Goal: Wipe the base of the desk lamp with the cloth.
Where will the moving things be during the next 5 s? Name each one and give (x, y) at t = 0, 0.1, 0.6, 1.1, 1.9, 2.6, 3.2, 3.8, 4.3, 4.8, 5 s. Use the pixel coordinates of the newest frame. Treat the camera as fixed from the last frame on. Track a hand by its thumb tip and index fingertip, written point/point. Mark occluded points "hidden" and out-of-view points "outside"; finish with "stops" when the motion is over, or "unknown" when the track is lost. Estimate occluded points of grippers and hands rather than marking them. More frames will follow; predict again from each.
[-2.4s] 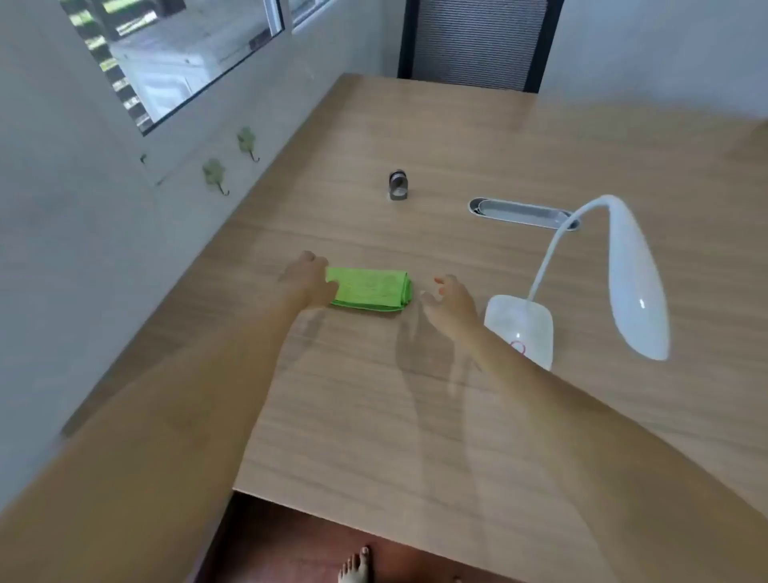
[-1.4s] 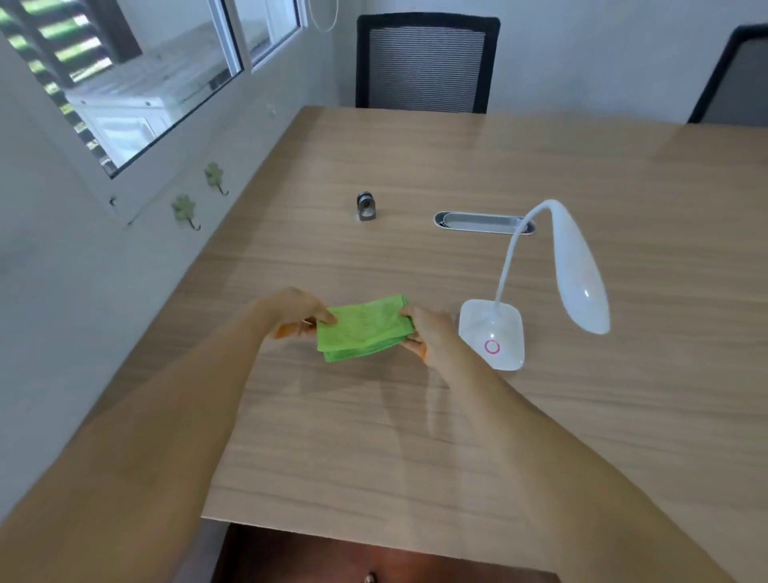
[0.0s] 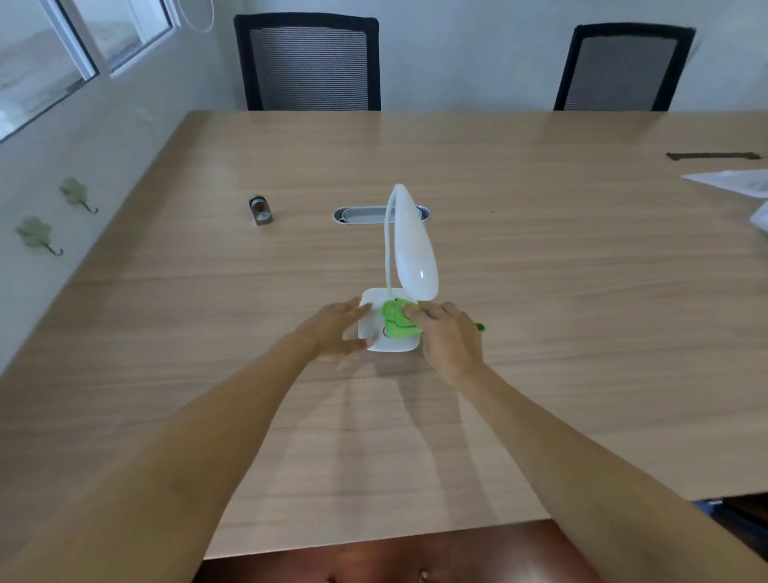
green cloth: (406, 320) (399, 323) (407, 319) (403, 358) (415, 313) (408, 325) (393, 328) (408, 318) (412, 323) (419, 337) (430, 324)
right hand: (436, 347)/(411, 320) (425, 341)/(397, 316) (434, 320)/(401, 302) (422, 355)/(391, 345) (437, 316)/(411, 295) (424, 330)/(401, 314) (409, 340)/(386, 314) (426, 321)/(405, 306) (429, 323)/(405, 310) (442, 341)/(411, 324) (455, 328)/(427, 304)

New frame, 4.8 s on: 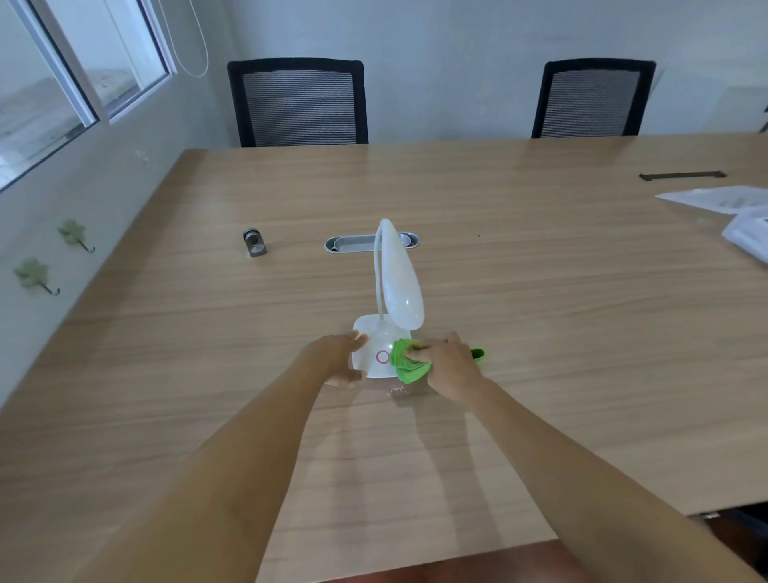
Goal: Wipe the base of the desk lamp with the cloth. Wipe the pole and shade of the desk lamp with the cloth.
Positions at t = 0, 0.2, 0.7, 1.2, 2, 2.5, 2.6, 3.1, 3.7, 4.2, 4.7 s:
green cloth: (412, 362) (422, 348) (423, 338) (412, 346) (422, 358) (462, 330) (472, 285) (441, 265) (460, 271) (479, 268) (445, 256)
left hand: (361, 373)/(362, 329) (361, 373)/(362, 329) (361, 374)/(362, 330) (362, 373)/(361, 328) (353, 369)/(353, 330) (358, 358)/(355, 329) (360, 307)/(350, 298) (401, 219)/(396, 228) (406, 216)/(400, 229) (402, 215)/(393, 229) (404, 221)/(394, 230)
right hand: (435, 364)/(403, 349) (446, 351)/(418, 329) (434, 319)/(430, 326) (421, 322)/(419, 329) (431, 336)/(430, 337) (468, 319)/(466, 316) (475, 276)/(476, 268) (441, 254)/(445, 238) (450, 262)/(452, 250) (469, 251)/(474, 236) (444, 245)/(448, 228)

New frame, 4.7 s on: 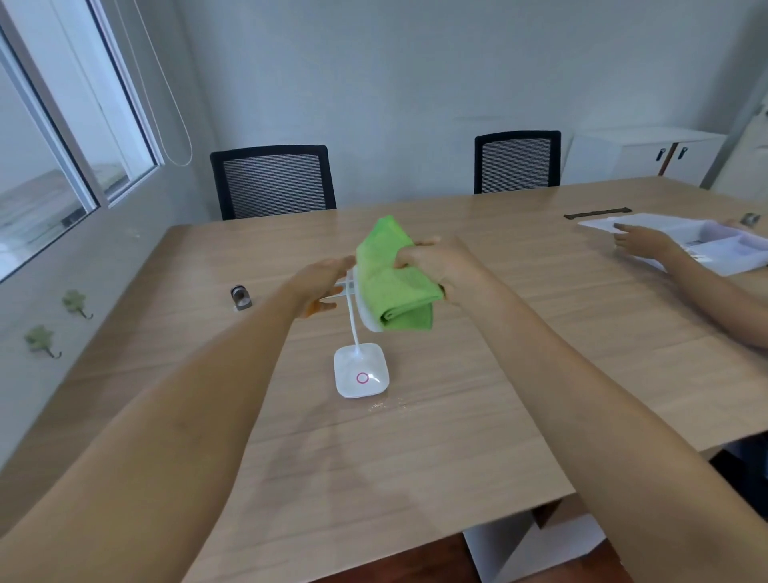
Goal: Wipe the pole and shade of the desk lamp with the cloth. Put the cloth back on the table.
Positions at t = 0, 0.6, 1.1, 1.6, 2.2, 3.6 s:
green cloth: (395, 275) (403, 292) (417, 293) (421, 291) (409, 370) (192, 420)
left hand: (365, 256)/(359, 268) (363, 252)/(359, 266) (362, 255)/(357, 267) (362, 254)/(357, 266) (343, 293)/(341, 311) (155, 416)/(161, 423)
right hand: (392, 267)/(395, 256) (402, 284)/(401, 275) (410, 287)/(412, 278) (416, 284)/(423, 279) (412, 360)/(413, 354) (219, 416)/(220, 418)

